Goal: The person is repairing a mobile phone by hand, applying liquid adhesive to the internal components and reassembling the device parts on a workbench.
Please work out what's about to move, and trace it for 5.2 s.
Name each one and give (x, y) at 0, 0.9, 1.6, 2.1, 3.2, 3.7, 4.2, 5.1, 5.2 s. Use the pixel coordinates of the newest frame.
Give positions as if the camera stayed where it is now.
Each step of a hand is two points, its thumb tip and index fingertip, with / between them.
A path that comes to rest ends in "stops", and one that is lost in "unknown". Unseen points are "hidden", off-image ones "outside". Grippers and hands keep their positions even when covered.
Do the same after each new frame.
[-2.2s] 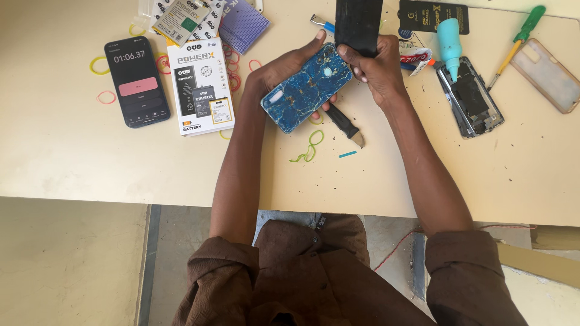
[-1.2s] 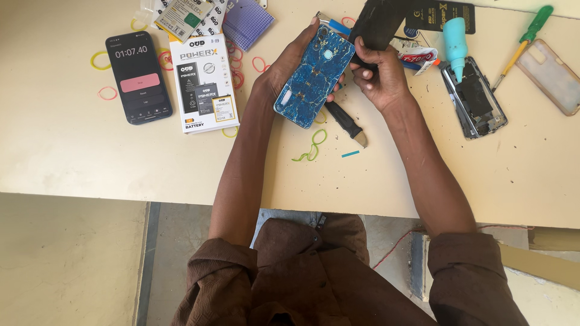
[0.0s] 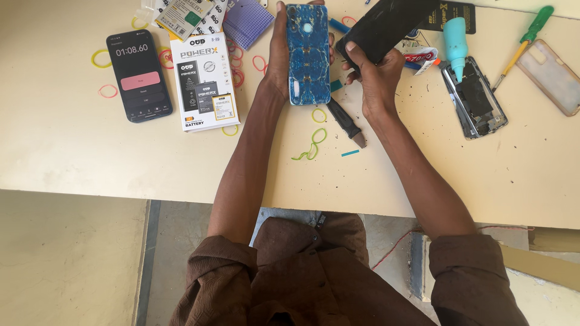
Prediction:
blue patterned phone back cover: (308, 54) (283, 40) (335, 68) (328, 49) (334, 27) (321, 34) (321, 36) (320, 40) (318, 43)
smartphone body with silver frame: (308, 56) (283, 42) (335, 70) (328, 50) (334, 26) (328, 21) (327, 20) (326, 19) (318, 37)
thin black prying sheet: (385, 25) (341, 45) (382, 19) (380, 25) (380, 25) (384, 49) (382, 49) (379, 59) (375, 57)
left hand: (277, 8)/(322, 15) (231, 25)/(276, 12) (340, 26)/(370, 56) (307, 7)/(343, 30) (354, 26)/(334, 2) (356, 24)/(332, 10) unknown
right hand: (348, 47)/(350, 48) (319, 74)/(329, 61) (375, 37)/(380, 29) (359, 39)/(363, 43) (336, 56)/(345, 47) (332, 67)/(339, 60) (333, 71)/(342, 63) (332, 69)/(339, 63) (329, 69)/(337, 63)

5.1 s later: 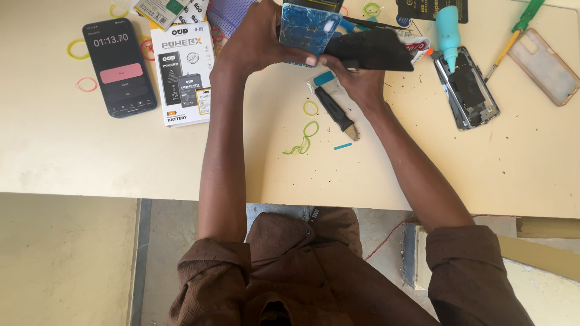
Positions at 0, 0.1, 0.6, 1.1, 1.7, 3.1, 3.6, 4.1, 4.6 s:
blue patterned phone back cover: (309, 29) (307, 32) (292, 51) (292, 49) (294, 53) (303, 47) (302, 50) (303, 52) (309, 55)
smartphone body with silver frame: (314, 7) (307, 27) (299, 26) (299, 26) (301, 30) (302, 28) (306, 30) (313, 26) (318, 26)
thin black prying sheet: (370, 49) (366, 47) (365, 52) (360, 54) (362, 53) (343, 44) (348, 46) (346, 63) (368, 49)
left hand: (313, 63)/(302, 23) (308, 64)/(298, 38) (306, 56)/(306, 22) (295, 50)/(311, 35) (293, 53)/(309, 38) (280, 32)/(304, 32) (297, 22)/(281, 47) (307, 27)/(295, 36) (308, 27)/(309, 41)
right hand: (322, 60)/(329, 54) (319, 60)/(327, 53) (325, 53)/(331, 45) (323, 50)/(327, 42) (327, 57)/(331, 54) (335, 46)/(335, 39) (335, 52)/(335, 40) (338, 55)/(339, 39) (339, 53)/(340, 49)

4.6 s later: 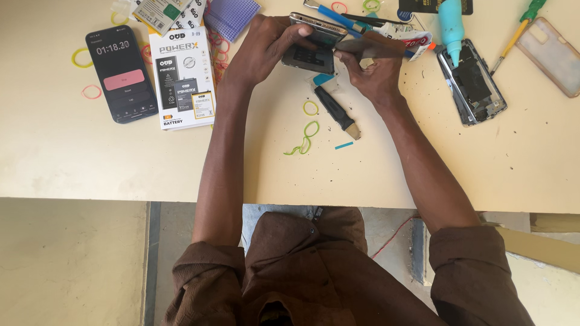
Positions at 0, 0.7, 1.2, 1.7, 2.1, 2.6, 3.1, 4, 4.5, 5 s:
blue patterned phone back cover: (309, 57) (311, 59) (317, 63) (318, 62) (319, 65) (315, 61) (315, 57) (310, 37) stops
smartphone body with silver frame: (317, 28) (317, 33) (323, 35) (326, 34) (327, 39) (326, 32) (323, 33) (312, 37) stops
thin black prying sheet: (370, 48) (362, 66) (358, 63) (357, 57) (371, 75) (362, 69) (382, 45) (362, 33) stops
left hand: (307, 30)/(309, 43) (311, 32)/(301, 39) (318, 37)/(299, 49) (319, 35)/(305, 48) (318, 36)/(313, 37) (320, 32)/(311, 43) (312, 29)/(316, 44) (319, 29)/(309, 16) (319, 31)/(310, 19) (316, 23)/(307, 15)
right hand: (340, 53)/(341, 49) (347, 54)/(341, 46) (347, 55)/(341, 48) (341, 59)/(342, 51) (341, 53)/(344, 48) (344, 51)/(346, 46) (346, 51)/(352, 47) (330, 59)/(339, 50) (331, 62)/(334, 55) (329, 59)/(333, 55)

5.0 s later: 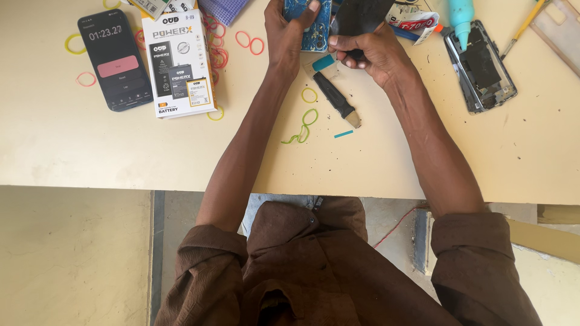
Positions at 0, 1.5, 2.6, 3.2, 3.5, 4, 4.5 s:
blue patterned phone back cover: (309, 20) (308, 17) (316, 11) (314, 11) (307, 1) outside outside
smartphone body with silver frame: (311, 20) (309, 17) (316, 12) (314, 12) (307, 2) outside outside
thin black prying sheet: (362, 15) (365, 13) (379, 11) (398, 11) (402, 6) outside outside
left hand: (316, 5)/outside outside outside outside outside outside outside
right hand: (330, 43)/(335, 39) (333, 35)/(335, 32) (338, 19)/(336, 29) (342, 21)/(339, 24) (341, 24)/(343, 26) (347, 17)/(362, 2) (365, 7)/outside

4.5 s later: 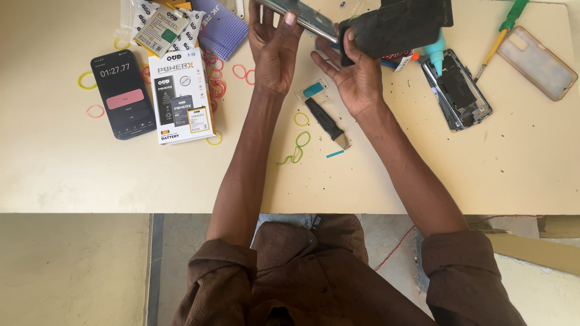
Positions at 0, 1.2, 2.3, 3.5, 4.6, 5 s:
blue patterned phone back cover: (304, 12) (281, 45) (308, 67) (305, 72) (316, 69) (318, 65)
smartphone body with silver frame: (299, 17) (281, 46) (308, 68) (305, 73) (316, 70) (319, 66)
thin black prying sheet: (396, 28) (355, 32) (357, 30) (353, 28) (361, 32) (367, 34)
left hand: (292, 21)/outside (236, 6)/(281, 8) (280, 12)/(333, 44) (287, 12)/(329, 50) (297, 12)/(338, 47) (306, 15)/(341, 51)
right hand: (348, 39)/(349, 28) (317, 57)/(326, 41) (332, 42)/(345, 45) (342, 38)/(341, 39) (333, 43)/(347, 48) (331, 40)/(342, 46)

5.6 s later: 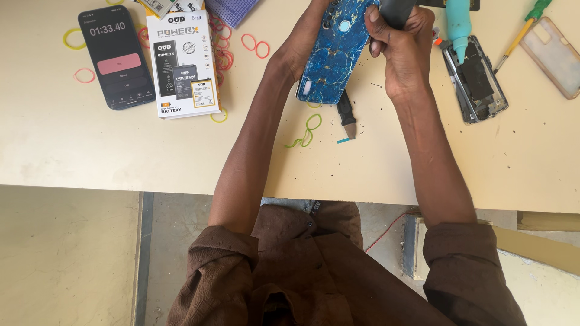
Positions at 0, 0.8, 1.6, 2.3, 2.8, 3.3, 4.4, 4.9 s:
blue patterned phone back cover: (336, 48) (332, 53) (304, 36) (313, 26) (296, 24) (296, 22) (308, 10) (337, 7)
smartphone body with silver frame: (336, 49) (334, 54) (313, 37) (333, 22) (324, 22) (329, 22) (296, 23) (300, 18)
thin black prying sheet: (397, 12) (392, 14) (340, 53) stops
left hand: outside/(356, 30) outside/(354, 20) outside (333, 17)/outside (296, 3)/outside outside outside outside
right hand: (365, 14)/(372, 27) (365, 12)/(373, 25) (346, 35)/(354, 25) (327, 39)/(331, 27) (327, 38)/(325, 23) (333, 38)/(329, 21) (306, 56)/(321, 19) (363, 23)/(344, 11)

